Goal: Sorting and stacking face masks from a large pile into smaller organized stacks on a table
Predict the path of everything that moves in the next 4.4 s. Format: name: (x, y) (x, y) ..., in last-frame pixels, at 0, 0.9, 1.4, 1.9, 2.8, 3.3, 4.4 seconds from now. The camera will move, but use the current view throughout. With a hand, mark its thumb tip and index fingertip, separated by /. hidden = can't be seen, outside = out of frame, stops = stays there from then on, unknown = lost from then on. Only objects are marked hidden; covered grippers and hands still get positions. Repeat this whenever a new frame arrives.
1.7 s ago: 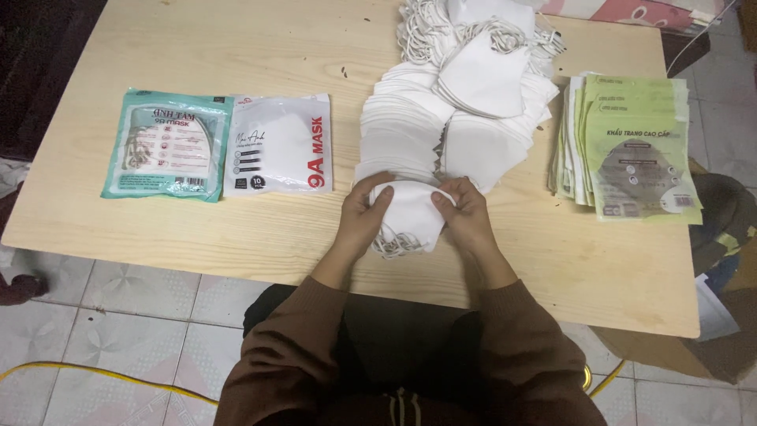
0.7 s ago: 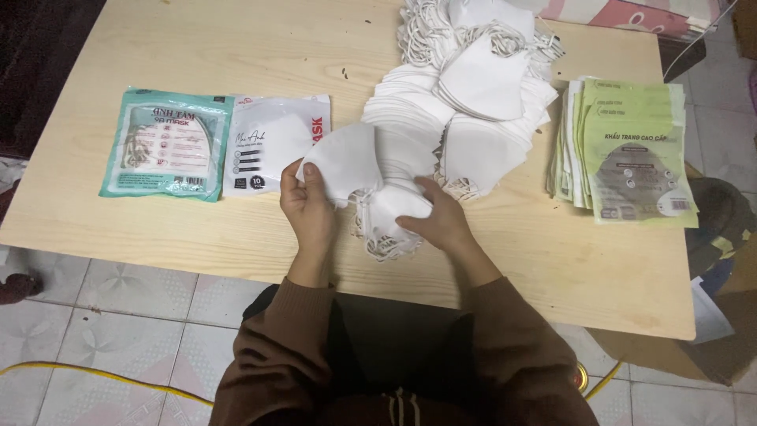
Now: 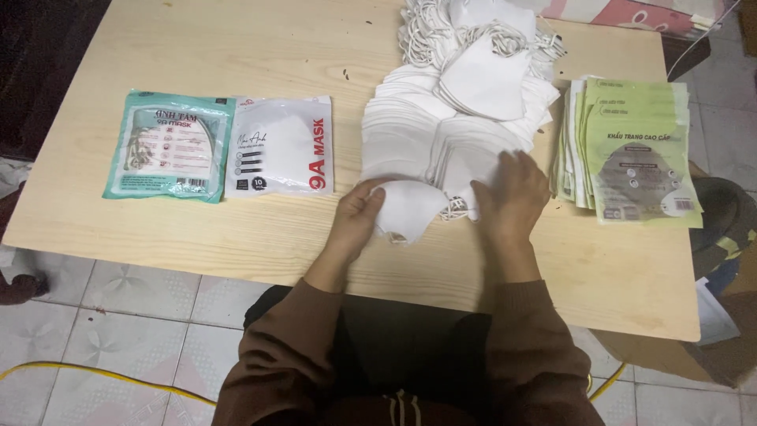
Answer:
white face mask: hidden (452, 207) (417, 224) (414, 223) hidden hidden hidden
white face mask: hidden hidden hidden hidden (466, 179) (468, 181) (417, 222)
left hand: (378, 189)/(385, 176) (374, 186)/(387, 179) (386, 188)/(402, 183) (395, 190)/(409, 184) (387, 191)/(397, 182) stops
right hand: (476, 184)/(504, 153) (468, 181)/(480, 173) (429, 201)/(434, 194) (425, 201)/(427, 196) (486, 177)/(492, 176) (500, 173)/(498, 174) (433, 196)/(437, 185)

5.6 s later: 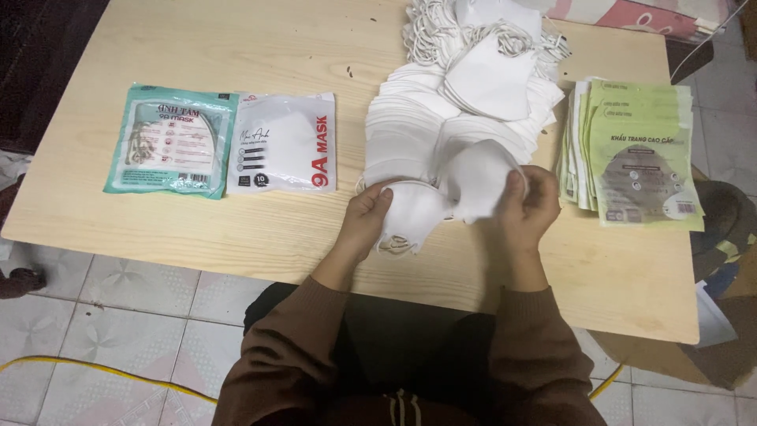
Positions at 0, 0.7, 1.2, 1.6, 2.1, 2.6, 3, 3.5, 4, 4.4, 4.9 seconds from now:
white face mask: (480, 179) (417, 221) hidden hidden hidden hidden hidden hidden hidden hidden hidden
white face mask: hidden hidden hidden (466, 180) (476, 178) (450, 208) (424, 218) (418, 218) hidden hidden hidden
left hand: (387, 189)/(398, 181) (397, 192)/(406, 183) (393, 192)/(401, 181) (394, 192)/(403, 182) (392, 191)/(401, 182) (391, 190)/(399, 181) (388, 190)/(404, 185) (394, 192)/(406, 187) (388, 190)/(400, 185) (399, 199)/(405, 182) (395, 201)/(414, 191)
right hand: (516, 172)/(521, 170) (431, 199)/(432, 192) (483, 186)/(502, 164) (486, 185)/(490, 176) (502, 173)/(512, 169) (482, 188)/(487, 176) (445, 200)/(444, 191) (446, 197)/(446, 188) (436, 202)/(438, 192) (462, 177)/(470, 164) (486, 183)/(501, 170)

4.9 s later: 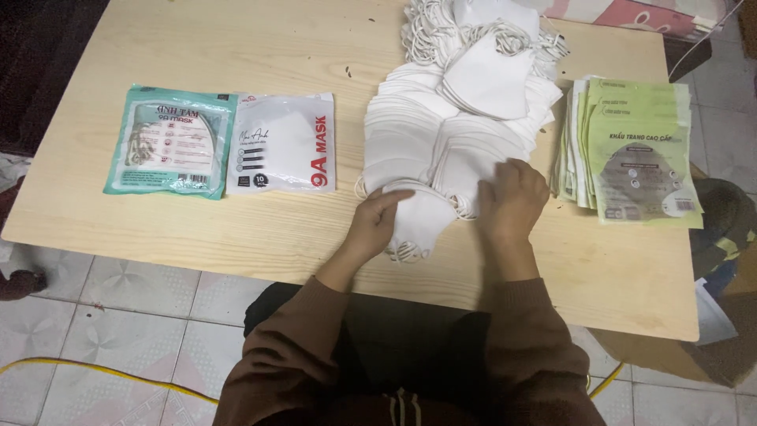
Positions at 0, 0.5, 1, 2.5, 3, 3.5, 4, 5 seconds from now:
white face mask: (468, 175) (449, 204) hidden hidden hidden hidden hidden hidden
white face mask: hidden hidden hidden hidden (468, 171) (485, 171) (425, 217) hidden
left hand: (394, 201)/(413, 191) (393, 188)/(406, 191) (394, 197)/(400, 198) (394, 189)/(408, 195) (395, 195)/(404, 194) (392, 192)/(400, 191) (389, 186)/(402, 191) (392, 187)/(398, 182)
right hand: (485, 183)/(499, 169) (463, 198)/(472, 179) (476, 181)/(479, 169) (443, 201)/(445, 200) (487, 186)/(503, 167) (522, 169)/(533, 171) (446, 195)/(450, 191) (492, 173)/(497, 171)

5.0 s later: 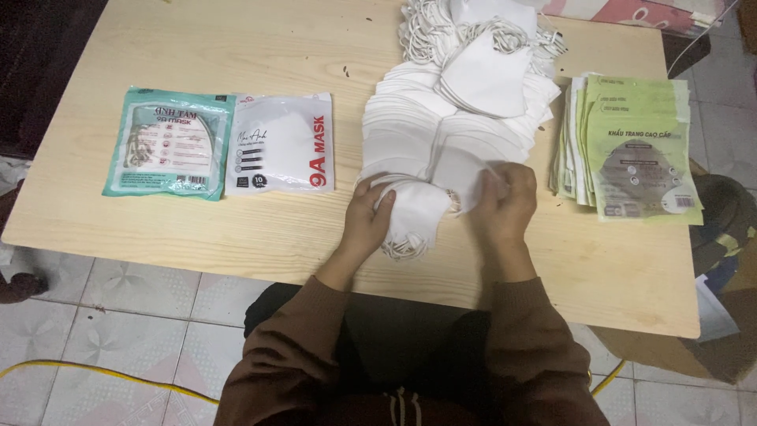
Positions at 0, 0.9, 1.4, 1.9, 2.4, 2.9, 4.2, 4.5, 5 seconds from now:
white face mask: (468, 175) (426, 211) hidden hidden hidden hidden hidden hidden hidden
white face mask: hidden hidden hidden (471, 167) (474, 188) (420, 209) hidden hidden hidden
left hand: (390, 186)/(397, 181) (382, 184)/(396, 178) (391, 191)/(398, 183) (390, 191)/(395, 182) (386, 189)/(391, 179) (383, 185)/(387, 176) (386, 201)/(379, 162) (393, 195)/(406, 188) (390, 198)/(407, 189)
right hand: (490, 171)/(495, 170) (446, 194)/(452, 189) (474, 171)/(491, 158) (493, 173)/(506, 162) (509, 169)/(513, 166) (450, 188)/(456, 180) (491, 166)/(519, 138) (505, 168)/(528, 143) (496, 175)/(516, 151)

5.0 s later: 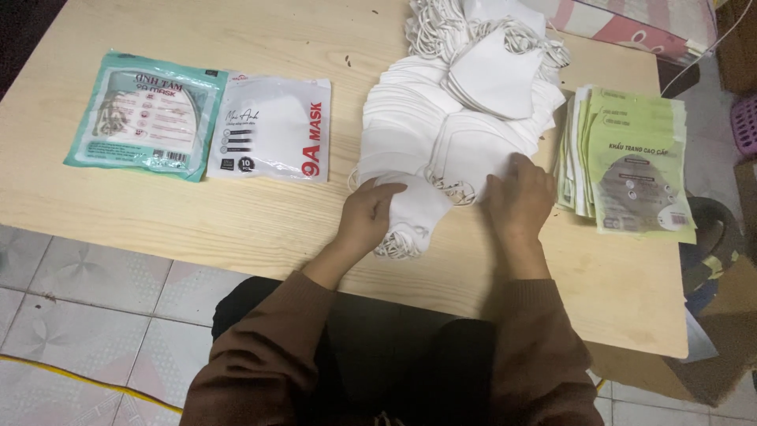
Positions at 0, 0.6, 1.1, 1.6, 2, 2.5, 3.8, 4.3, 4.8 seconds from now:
white face mask: hidden (474, 162) (474, 162) (474, 162) (484, 170) (416, 211) hidden hidden hidden
white face mask: hidden hidden hidden hidden hidden hidden (496, 164) (424, 192) hidden
left hand: (385, 194)/(403, 186) (385, 192)/(403, 185) (385, 193)/(402, 185) (385, 196)/(402, 187) (387, 194)/(400, 185) (389, 185)/(394, 183) (384, 184)/(393, 172) (370, 180)/(383, 176) (366, 172)/(380, 166)
right hand: (494, 180)/(516, 157) (495, 179)/(525, 143) (491, 182)/(519, 145) (490, 185)/(518, 147) (522, 168)/(522, 164) (444, 193)/(444, 189) (522, 169)/(540, 165) (444, 191)/(452, 183) (479, 169)/(496, 157)

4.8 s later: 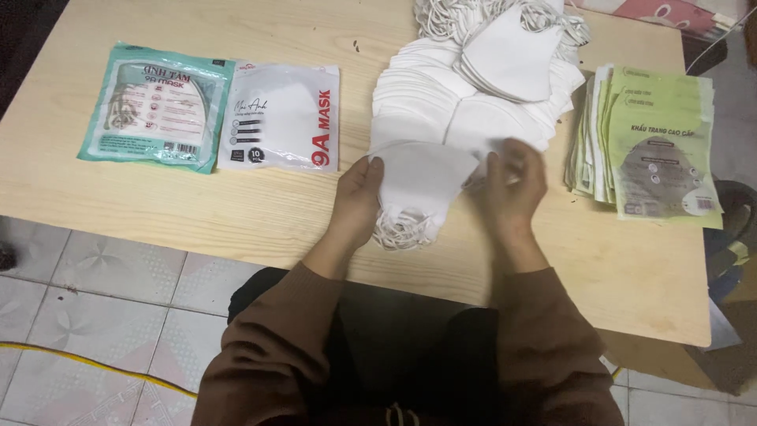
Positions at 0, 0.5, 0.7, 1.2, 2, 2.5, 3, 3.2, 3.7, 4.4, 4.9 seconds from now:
stack of white face masks: (418, 193) (420, 200) (422, 199) (422, 200) (421, 200) (417, 198) (405, 199) (418, 198) (411, 218) (415, 208) (479, 146)
white face mask: hidden hidden (481, 139) (484, 142) (432, 188) (425, 186) (471, 167) (434, 179) hidden hidden hidden
small bunch of white face masks: hidden hidden hidden hidden hidden hidden hidden hidden (395, 172) (365, 153) (412, 199)
left hand: (377, 159)/(391, 154) (385, 166)/(398, 164) (389, 170)/(399, 166) (387, 171)/(398, 171) (384, 164)/(398, 163) (387, 165)/(398, 164) (381, 165)/(392, 164) (381, 155)/(392, 151) (372, 161)/(355, 125) (334, 143)/(332, 126) (388, 176)/(400, 165)
right hand: (493, 154)/(511, 141) (507, 154)/(509, 148) (497, 149)/(526, 121) (507, 149)/(520, 140) (457, 169)/(457, 151) (451, 171)/(450, 163) (510, 157)/(504, 151) (469, 164)/(469, 160) (467, 165)/(465, 162) (420, 203)/(435, 172) (487, 167)/(514, 139)

